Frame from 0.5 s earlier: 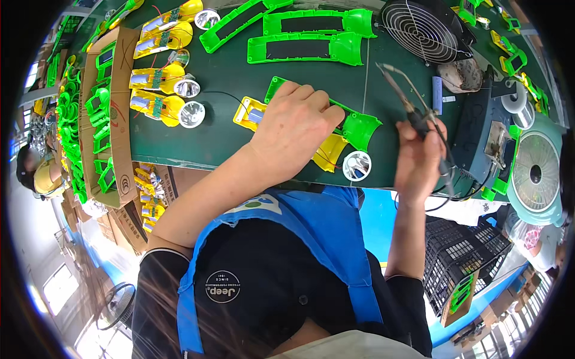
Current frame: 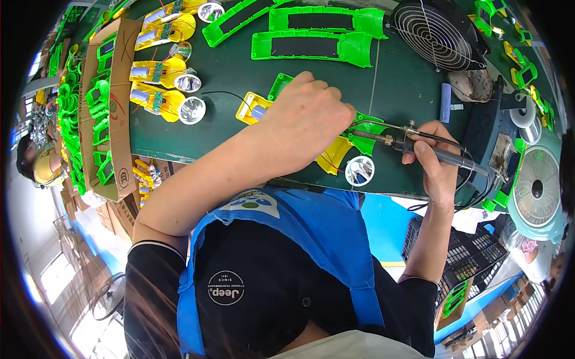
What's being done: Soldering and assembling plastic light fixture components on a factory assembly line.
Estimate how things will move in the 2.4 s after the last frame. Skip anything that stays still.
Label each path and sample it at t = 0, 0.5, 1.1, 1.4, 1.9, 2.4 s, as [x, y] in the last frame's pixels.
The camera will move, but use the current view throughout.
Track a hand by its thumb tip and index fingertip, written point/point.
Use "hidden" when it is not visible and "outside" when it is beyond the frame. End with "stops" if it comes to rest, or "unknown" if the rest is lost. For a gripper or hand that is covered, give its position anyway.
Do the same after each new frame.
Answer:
soldering iron: [415, 148] [412, 148] [387, 138] [392, 134] [412, 134] [404, 134]
right hand: [417, 140]/[416, 136] [413, 143]/[414, 139] [379, 157]/[396, 139] [389, 156]/[401, 136] [418, 149]/[423, 135] [406, 150]/[413, 135]

